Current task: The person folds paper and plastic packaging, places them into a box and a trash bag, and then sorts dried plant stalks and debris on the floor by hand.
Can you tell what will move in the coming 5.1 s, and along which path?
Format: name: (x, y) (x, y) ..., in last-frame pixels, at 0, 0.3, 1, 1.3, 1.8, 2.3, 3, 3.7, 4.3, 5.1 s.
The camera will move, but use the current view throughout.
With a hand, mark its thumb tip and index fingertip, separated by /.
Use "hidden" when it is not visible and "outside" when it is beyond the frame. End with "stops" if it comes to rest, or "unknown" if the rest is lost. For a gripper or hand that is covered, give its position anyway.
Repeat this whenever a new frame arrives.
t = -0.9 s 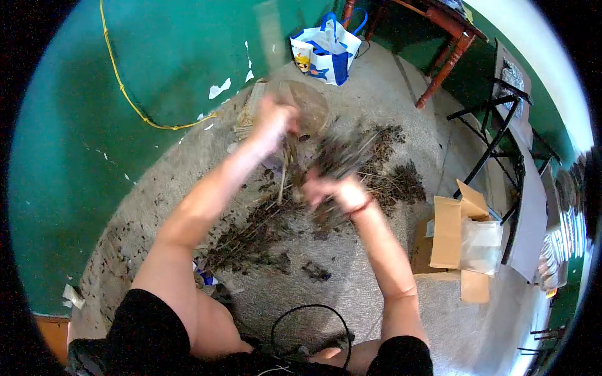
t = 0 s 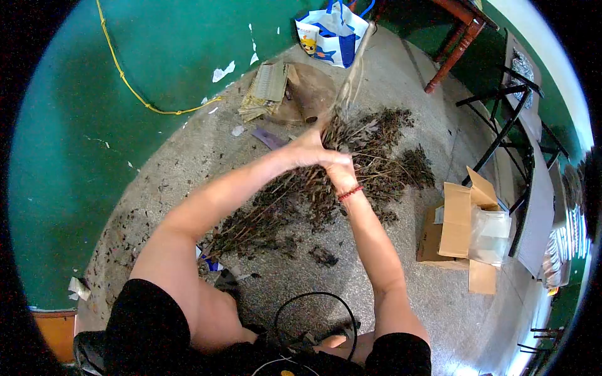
bundle of dried plant stalks: (329, 132) (327, 138) (305, 151) (303, 152) (303, 177) (320, 173) (290, 163) (307, 173) (315, 201) (333, 181)
left hand: (345, 154)/(337, 118) (332, 154)/(330, 127) (296, 147)/(312, 132) (301, 147)/(313, 137) (299, 174)/(304, 169) (315, 164)/(320, 160) (292, 155)/(292, 150) (309, 173)/(314, 165) (315, 207)/(321, 190) (340, 200)/(327, 186)
right hand: (317, 151)/(320, 139) (308, 164)/(312, 148) (330, 176)/(342, 164) (326, 180)/(329, 179) (338, 188)/(342, 183) (335, 195)/(340, 206) (303, 180)/(305, 193) (334, 194)/(342, 192) (343, 217)/(352, 213) (366, 184)/(371, 176)

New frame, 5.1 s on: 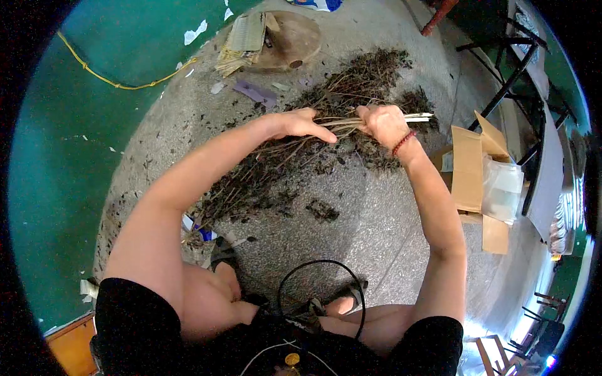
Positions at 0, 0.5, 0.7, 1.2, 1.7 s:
bundle of dried plant stalks: (322, 125) (318, 115) (314, 115) (298, 108) (287, 135)
left hand: (331, 146)/(316, 132) (315, 116)/(319, 100) (310, 114)/(313, 102) (309, 119)/(313, 116) (272, 160)/(284, 130)
right hand: (361, 126)/(368, 117) (345, 137)/(365, 125) (342, 133)/(361, 121) (328, 145)/(344, 116) (301, 158)/(304, 145)

